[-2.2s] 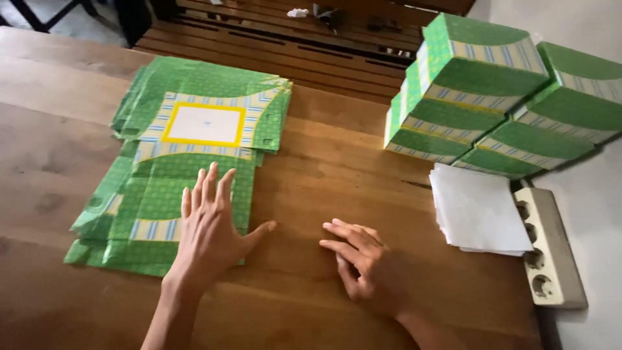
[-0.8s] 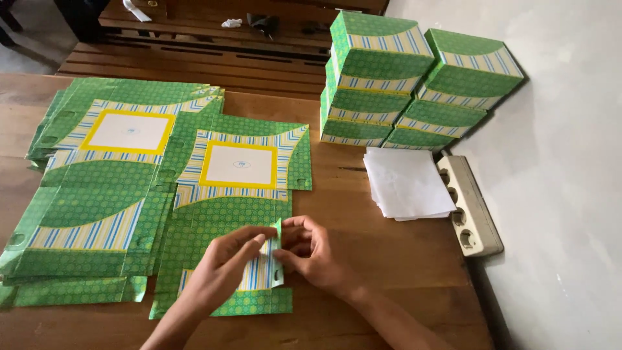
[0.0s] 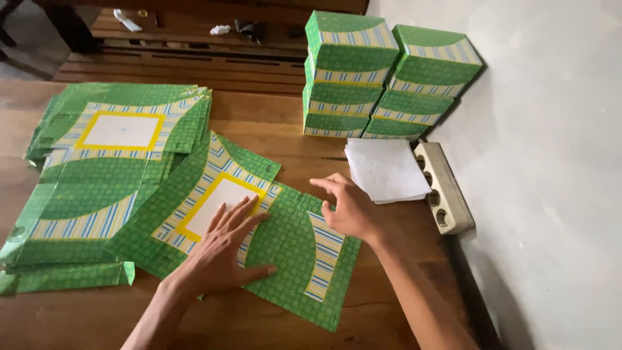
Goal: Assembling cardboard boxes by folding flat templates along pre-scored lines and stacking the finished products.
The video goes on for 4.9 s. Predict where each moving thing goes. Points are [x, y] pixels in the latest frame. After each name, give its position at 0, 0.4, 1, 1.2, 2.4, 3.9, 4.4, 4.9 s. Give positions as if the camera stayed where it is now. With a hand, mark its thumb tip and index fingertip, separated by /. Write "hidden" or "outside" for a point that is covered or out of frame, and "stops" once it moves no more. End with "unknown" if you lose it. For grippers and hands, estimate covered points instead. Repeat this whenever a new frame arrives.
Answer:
flat green patterned cardboard box template: [251, 231] [263, 250] [287, 268] [288, 272] [283, 245] [284, 314] [284, 316] [281, 306]
left hand: [275, 271]/[270, 215] [280, 262]/[286, 235] [247, 231]/[233, 198] [246, 232]/[214, 197] [186, 232]/[186, 200] unknown
right hand: [326, 205]/[311, 180] [300, 228]/[282, 202] [291, 256]/[285, 223] [292, 255]/[286, 223] [360, 265]/[364, 202] outside/[351, 326] outside/[329, 314] [319, 345]/[318, 300]

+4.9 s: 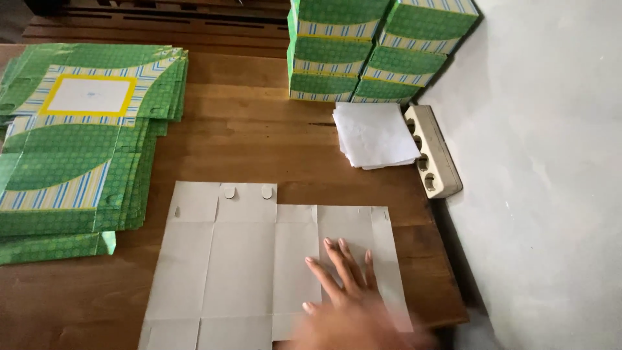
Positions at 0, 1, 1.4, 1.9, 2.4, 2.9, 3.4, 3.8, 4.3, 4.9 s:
flat green patterned cardboard box template: [270, 270] [268, 268] [255, 266] [254, 266] [262, 260] [266, 251] [266, 245] [267, 244] [272, 240] [266, 243]
right hand: [309, 306]/[308, 264] [355, 276]/[359, 241] [344, 277]/[345, 237] [345, 279]/[345, 239] [352, 274]/[353, 236] [312, 281]/[316, 240] [377, 269]/[387, 234] [384, 267]/[388, 240] [392, 274]/[380, 246] [372, 278]/[374, 250]

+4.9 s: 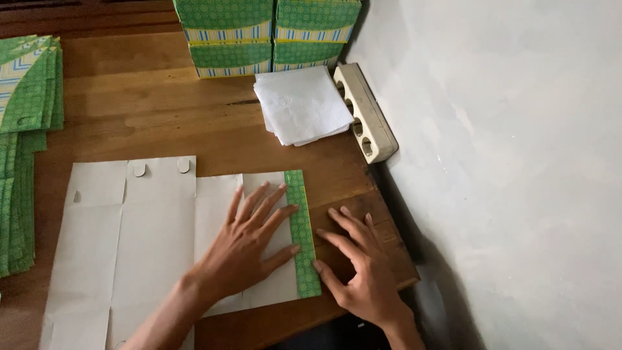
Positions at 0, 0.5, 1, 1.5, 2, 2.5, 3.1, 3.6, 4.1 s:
flat green patterned cardboard box template: [191, 251] [190, 247] [191, 233] [190, 238] [189, 243] stops
left hand: [300, 247]/[298, 208] [302, 264]/[300, 207] [305, 273]/[300, 203] [305, 271]/[299, 205] [304, 273]/[299, 208] [304, 272]/[299, 209] [305, 272]/[299, 211] [304, 274]/[300, 209] [297, 258]/[274, 179]
right hand: [316, 261]/[316, 230] [312, 254]/[327, 251] [306, 201]/[323, 201] [305, 195]/[318, 193] [310, 274]/[321, 240] [303, 229]/[315, 211] [305, 216]/[310, 195] [310, 259]/[311, 217] [315, 206]/[285, 194]

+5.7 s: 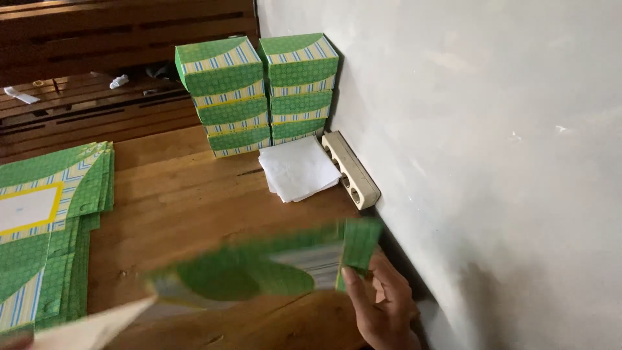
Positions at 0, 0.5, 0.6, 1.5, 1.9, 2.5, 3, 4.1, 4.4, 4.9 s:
flat green patterned cardboard box template: [204, 282] [218, 289] [224, 290] [231, 288] [226, 281] [223, 281] stops
right hand: [348, 272]/[343, 260] [335, 273]/[323, 267] [332, 273]/[322, 271] [338, 288]/[327, 275] [322, 304]/[315, 292] [325, 298]/[324, 270] [315, 267]/[323, 240] [315, 291]/[324, 250] [314, 300]/[324, 247] [316, 253]/[329, 219]

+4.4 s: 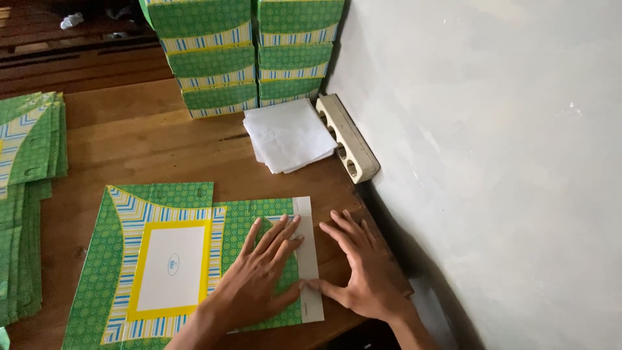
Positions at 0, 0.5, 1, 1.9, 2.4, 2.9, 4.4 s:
flat green patterned cardboard box template: [202, 262] [202, 263] [202, 263] [203, 262] [203, 263] [201, 263] [113, 290]
left hand: [307, 283]/[303, 239] [306, 283]/[304, 240] [307, 283]/[304, 238] [307, 283]/[304, 238] [305, 282]/[300, 230] [298, 267]/[289, 217] [203, 349]/[143, 292]
right hand: [308, 280]/[319, 224] [310, 230]/[324, 193] [310, 228]/[321, 188] [312, 291]/[323, 216] [312, 229]/[323, 193] [312, 253]/[315, 198] [291, 301]/[297, 294]

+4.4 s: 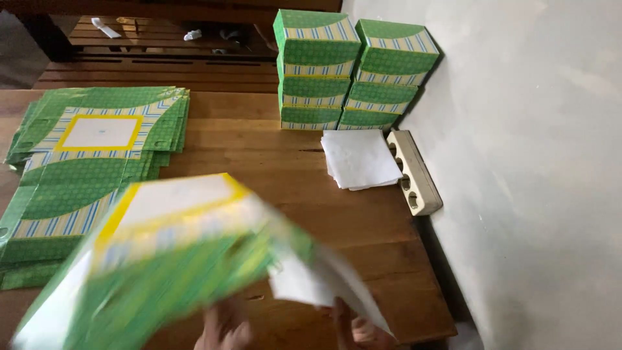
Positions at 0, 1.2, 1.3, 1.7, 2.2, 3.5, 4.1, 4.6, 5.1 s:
flat green patterned cardboard box template: [209, 248] [268, 229] [268, 228] [269, 228] [269, 229] [265, 232] [267, 231] [263, 231] [260, 233]
left hand: [262, 321]/[224, 258] [312, 299]/[302, 268] [312, 305]/[302, 268] [314, 316]/[302, 269] [312, 315]/[303, 271] unknown
right hand: [345, 301]/[351, 297] [330, 321]/[324, 317] [320, 317]/[320, 313] [320, 323]/[314, 307] [319, 302]/[315, 296] [314, 320]/[308, 297] [316, 305]/[309, 294] [326, 327]/[281, 306] [304, 335]/[254, 328]

